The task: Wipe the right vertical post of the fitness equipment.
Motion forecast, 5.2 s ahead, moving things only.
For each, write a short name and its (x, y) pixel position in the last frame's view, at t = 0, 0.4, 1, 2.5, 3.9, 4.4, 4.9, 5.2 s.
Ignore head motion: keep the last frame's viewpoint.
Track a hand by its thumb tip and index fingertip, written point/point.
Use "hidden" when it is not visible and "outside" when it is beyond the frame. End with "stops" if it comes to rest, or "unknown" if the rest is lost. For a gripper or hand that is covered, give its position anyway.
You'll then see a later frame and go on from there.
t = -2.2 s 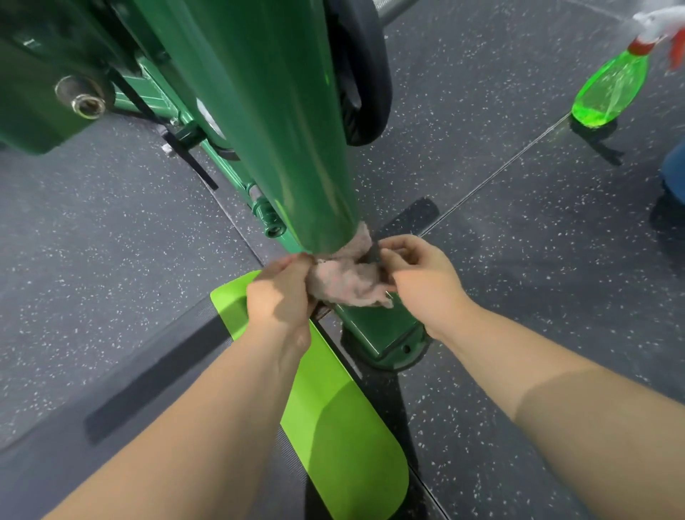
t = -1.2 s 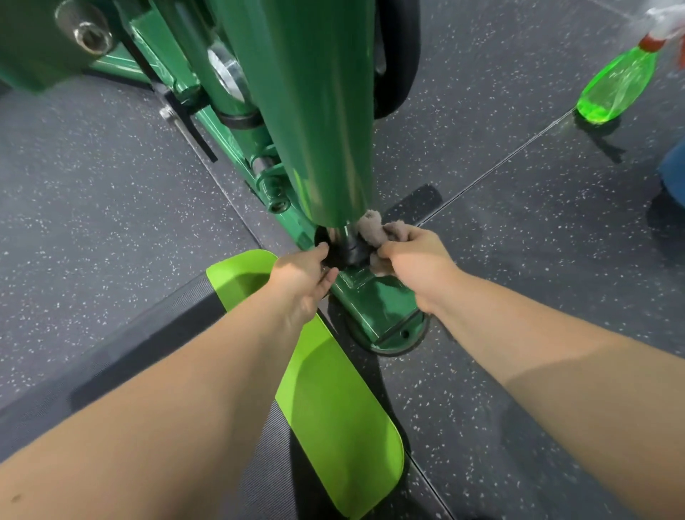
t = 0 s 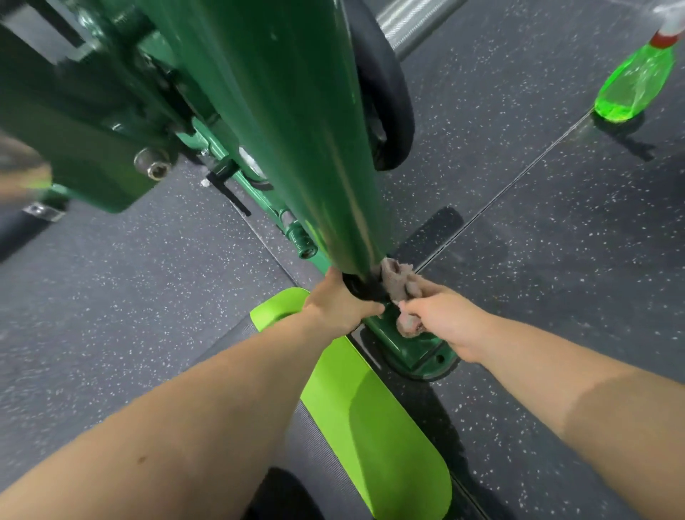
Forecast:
gray-brown cleaning cloth: (399, 289) (397, 289) (391, 294) (387, 312) (409, 300) (409, 281) (418, 311) (435, 317)
black rubber bumper ring: (364, 287) (372, 283) (374, 273) (374, 283) hidden (378, 284) (372, 277) (372, 277)
left hand: (391, 310)/(362, 276) (393, 304)/(373, 283) (382, 293)/(349, 263) (364, 314)/(366, 314) unknown
right hand: (404, 308)/(391, 272) (407, 321)/(391, 284) (400, 291)/(377, 265) (393, 318)/(402, 298) (414, 313)/(399, 276) (420, 284)/(399, 285) (431, 312)/(419, 288) (449, 320)/(453, 319)

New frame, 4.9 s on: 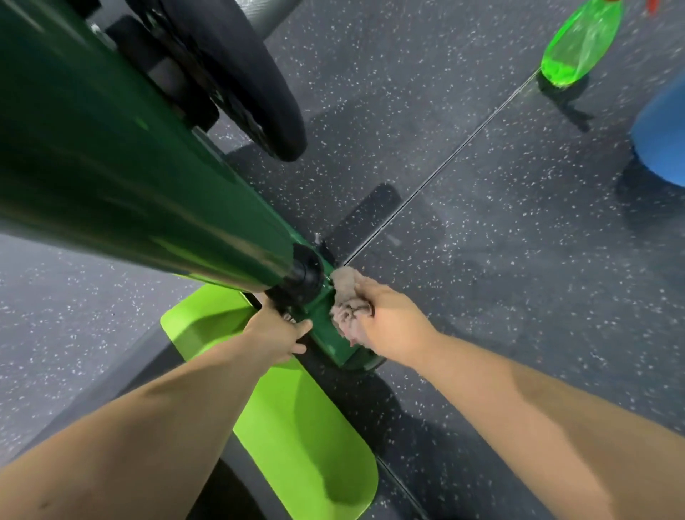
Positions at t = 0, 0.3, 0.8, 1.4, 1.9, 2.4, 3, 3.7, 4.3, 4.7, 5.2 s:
gray-brown cleaning cloth: (348, 307) (365, 312) (338, 365) (271, 321) (288, 307) (250, 263) (223, 234) (218, 234) (307, 318) (350, 356) (309, 357)
left hand: (308, 322)/(278, 312) (312, 321)/(294, 297) (310, 319)/(293, 308) (279, 337)/(271, 324) (301, 331)/(281, 306) (261, 288)/(258, 268) (230, 250)/(224, 229) (222, 265)/(218, 243) (306, 332)/(297, 307) (354, 371)/(349, 345) (320, 379)/(319, 333)
right hand: (360, 308)/(350, 280) (379, 315)/(384, 312) (347, 358)/(330, 352) (364, 328)/(357, 308) (365, 362)/(342, 307) (374, 359)/(336, 305) (378, 359)/(335, 305) (289, 285)/(311, 243) (298, 294)/(309, 241) (339, 342)/(335, 348) (316, 371)/(306, 359)

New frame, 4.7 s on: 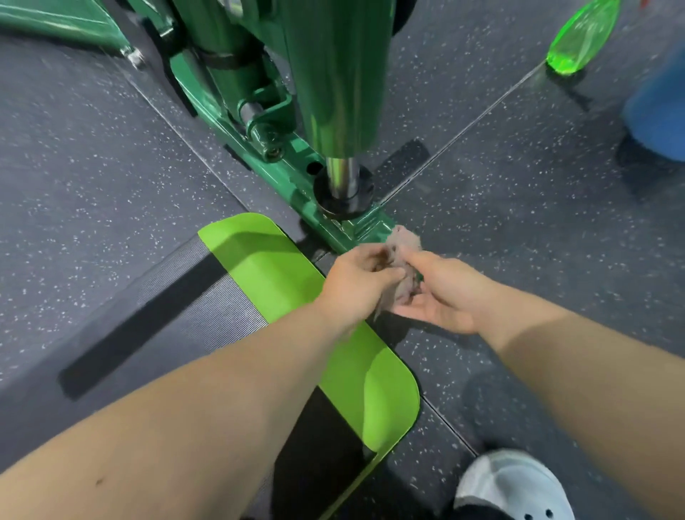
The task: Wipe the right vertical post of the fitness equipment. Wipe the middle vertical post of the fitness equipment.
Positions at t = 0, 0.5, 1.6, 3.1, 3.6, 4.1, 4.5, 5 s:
gray-brown cleaning cloth: (399, 268) (359, 268) (302, 170) hidden hidden hidden hidden hidden
left hand: (405, 278)/(397, 260) (375, 282)/(370, 243) (295, 183)/(298, 172) unknown
right hand: (389, 254)/(382, 263) (365, 282)/(351, 275) (366, 229)/(359, 171) unknown

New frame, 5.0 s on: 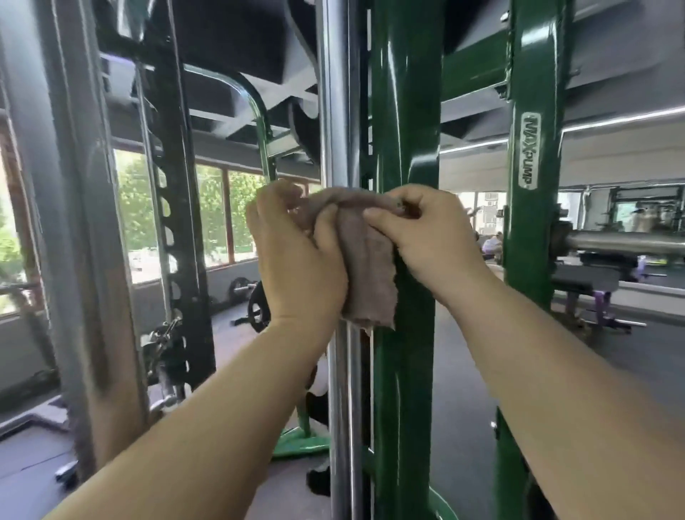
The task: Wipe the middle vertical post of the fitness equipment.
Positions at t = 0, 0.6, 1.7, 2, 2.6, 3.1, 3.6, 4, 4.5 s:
gray-brown cleaning cloth: (359, 249) (361, 200) (351, 53) (353, 181) (350, 233) (350, 155) outside (361, 141) (349, 16)
left hand: (325, 208)/(314, 195) (367, 172)/(362, 185) (365, 52)/outside (368, 174)/(349, 143) (366, 207)/(330, 196) (362, 141)/(347, 115) outside (382, 88)/(362, 108) outside
right hand: (366, 209)/(367, 211) (383, 154)/(415, 101) (414, 75)/(415, 39) (415, 91)/(419, 47) (415, 113)/(416, 67) (414, 117)/(414, 69) (419, 17)/outside outside outside

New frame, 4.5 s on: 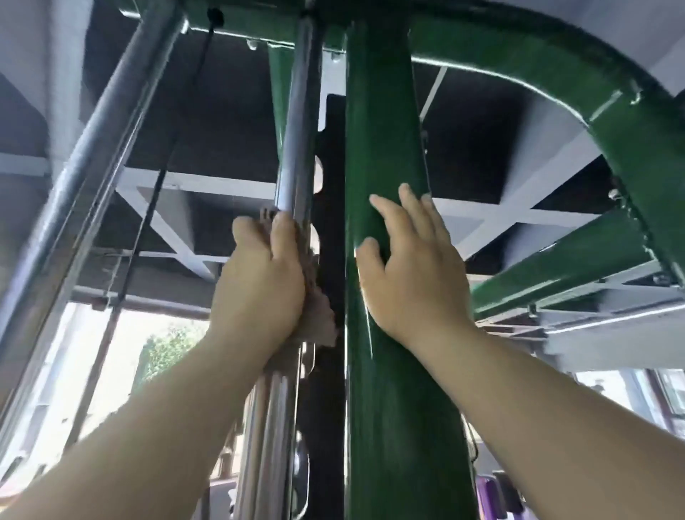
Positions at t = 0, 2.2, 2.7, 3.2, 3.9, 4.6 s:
gray-brown cleaning cloth: (305, 289) (291, 166) (312, 72) (301, 95) (308, 72) (305, 164)
left hand: (280, 216)/(275, 245) (317, 93)/(296, 104) (324, 47)/(309, 56) (328, 63)/(318, 88) (316, 76)/(307, 65) (320, 164)/(276, 141)
right hand: (370, 238)/(373, 189) (367, 128)/(369, 113) (354, 109)/(363, 82) (373, 81)/(371, 69) (372, 85)/(372, 65) (378, 146)/(371, 115)

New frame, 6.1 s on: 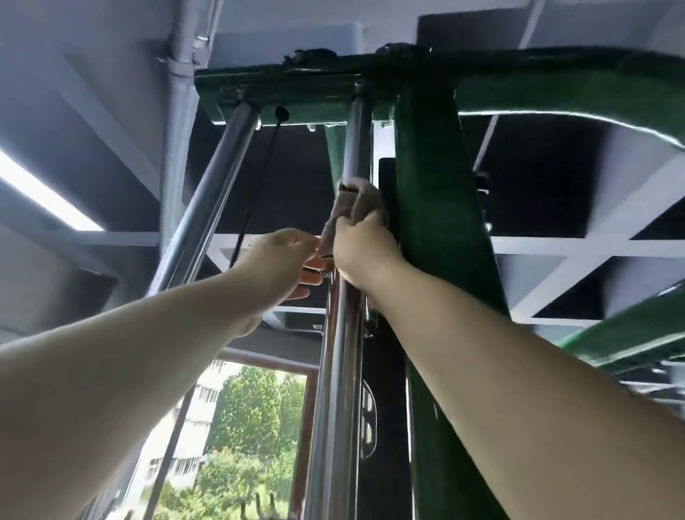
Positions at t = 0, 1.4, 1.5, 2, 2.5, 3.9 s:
gray-brown cleaning cloth: (351, 209) (353, 259) (358, 279) (335, 352) (327, 415) outside
left hand: (317, 240)/(329, 248) (321, 314)/(336, 308) (319, 359)/(334, 365) (296, 462)/(319, 453) outside outside
right hand: (347, 225)/(360, 213) (346, 228)/(341, 245) (364, 242)/(354, 259) (346, 297)/(353, 310) (300, 340)/(313, 364) outside

